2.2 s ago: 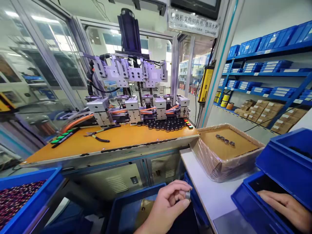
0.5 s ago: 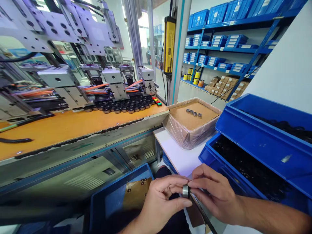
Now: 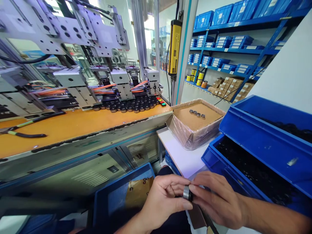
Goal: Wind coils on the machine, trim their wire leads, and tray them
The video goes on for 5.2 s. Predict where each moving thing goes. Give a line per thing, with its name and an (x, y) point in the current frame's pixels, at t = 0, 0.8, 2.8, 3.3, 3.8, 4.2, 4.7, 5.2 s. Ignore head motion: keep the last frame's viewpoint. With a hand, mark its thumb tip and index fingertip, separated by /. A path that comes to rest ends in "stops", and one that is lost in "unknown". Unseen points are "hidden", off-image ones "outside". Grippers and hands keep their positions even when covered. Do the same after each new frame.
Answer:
silver metal stator ring: (186, 193) (187, 194) hidden (173, 180) (167, 181) (176, 184) (189, 189) (188, 194)
black plastic insulator cap: (191, 194) (191, 195) hidden (170, 180) (164, 180) (173, 184) (186, 189) (185, 193)
black plastic insulator cap: hidden hidden hidden hidden hidden (206, 166) (194, 190) (193, 195)
right hand: (199, 197)/(191, 190) (199, 198)/(191, 190) (220, 170)/(208, 162) unknown

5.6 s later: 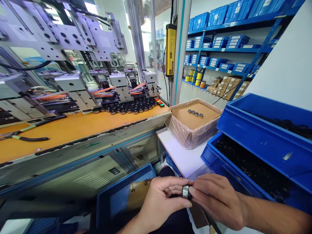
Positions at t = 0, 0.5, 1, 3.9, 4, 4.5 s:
black plastic insulator cap: (190, 194) (190, 189) (188, 183) hidden hidden hidden
silver metal stator ring: (201, 116) (201, 116) (201, 116) hidden hidden (166, 174)
left hand: (195, 211)/(191, 183) (198, 207)/(193, 187) (188, 192)/(189, 178) (209, 115)/(208, 112) (209, 114)/(209, 111) (174, 184)/(172, 170)
right hand: (199, 197)/(193, 194) (198, 194)/(191, 190) (194, 192)/(188, 184) (232, 160)/(222, 158) (230, 159)/(222, 159) (207, 157)/(203, 156)

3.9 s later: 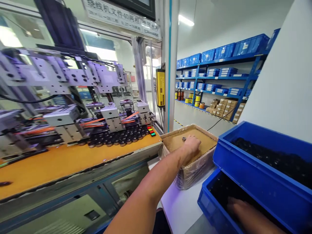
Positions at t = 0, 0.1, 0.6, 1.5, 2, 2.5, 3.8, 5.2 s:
black plastic insulator cap: hidden hidden (188, 220) outside outside outside outside hidden
left hand: (204, 145)/(203, 142) (203, 146)/(203, 141) outside outside outside outside outside outside
right hand: (237, 213)/(225, 208) (234, 213)/(224, 210) (196, 223)/(190, 221) outside outside outside outside outside

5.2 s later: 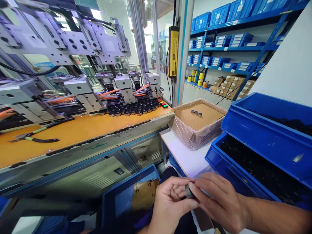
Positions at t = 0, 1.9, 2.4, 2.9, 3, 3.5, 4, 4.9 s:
silver metal stator ring: (189, 192) (155, 183) (160, 182) (173, 182) (180, 187) (190, 190) (188, 198) hidden
black plastic insulator cap: hidden (152, 184) (157, 183) (170, 182) (177, 187) (187, 189) (184, 197) hidden
black plastic insulator cap: hidden hidden hidden (247, 134) (212, 168) (195, 191) (193, 200) hidden
left hand: (200, 209)/(189, 182) (163, 205)/(163, 177) (169, 194)/(166, 175) (181, 195)/(177, 175) (189, 201)/(186, 179) (200, 206)/(195, 181) (201, 224)/(194, 191) unknown

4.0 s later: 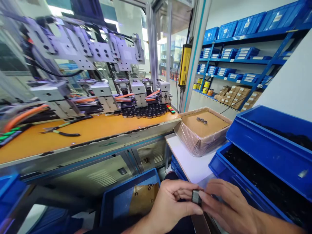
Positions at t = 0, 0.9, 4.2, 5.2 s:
silver metal stator ring: (195, 197) outside hidden hidden
black plastic insulator cap: (200, 199) outside hidden hidden
black and green wire cutters: (58, 129) (58, 129) (54, 132) (38, 54)
left hand: (207, 221)/(201, 191) outside (30, 124)/(30, 128) (39, 119)/(50, 125)
right hand: (208, 204)/(202, 198) outside (59, 130)/(62, 130) (19, 43)/(36, 61)

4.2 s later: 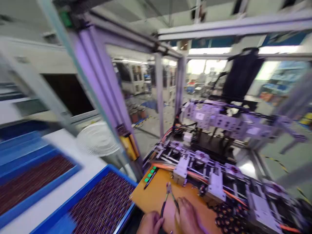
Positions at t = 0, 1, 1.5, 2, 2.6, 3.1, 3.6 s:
black and green wire cutters: (170, 196) (184, 156) (172, 130) (172, 130) (175, 125) (209, 141) (208, 141)
left hand: (167, 205)/(165, 201) (172, 203)/(172, 201) unknown
right hand: (173, 203)/(174, 200) (194, 168)/(191, 164) (178, 140)/(181, 143) (177, 141)/(179, 143) (182, 138)/(184, 140) (207, 153)/(211, 154) (205, 153)/(211, 155)

